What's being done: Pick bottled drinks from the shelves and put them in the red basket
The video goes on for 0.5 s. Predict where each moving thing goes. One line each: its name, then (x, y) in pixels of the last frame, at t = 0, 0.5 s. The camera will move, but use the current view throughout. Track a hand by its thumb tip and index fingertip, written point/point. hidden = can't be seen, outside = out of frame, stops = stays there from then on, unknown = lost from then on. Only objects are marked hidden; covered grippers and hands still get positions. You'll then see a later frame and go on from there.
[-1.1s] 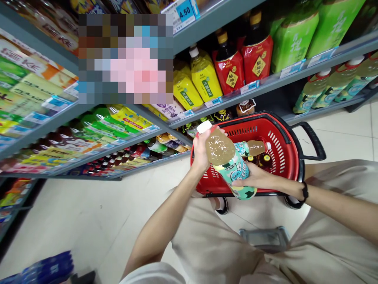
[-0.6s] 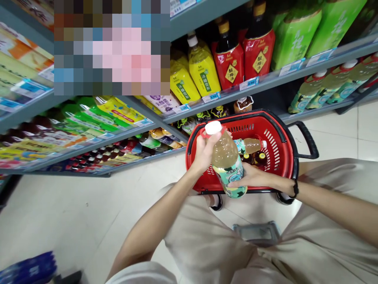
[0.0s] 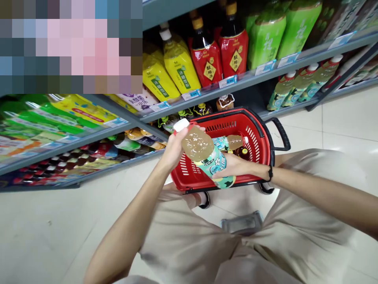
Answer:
left hand: (188, 126)/(198, 128) (196, 147)/(197, 148)
right hand: (213, 178)/(208, 160) (230, 169)/(230, 152)

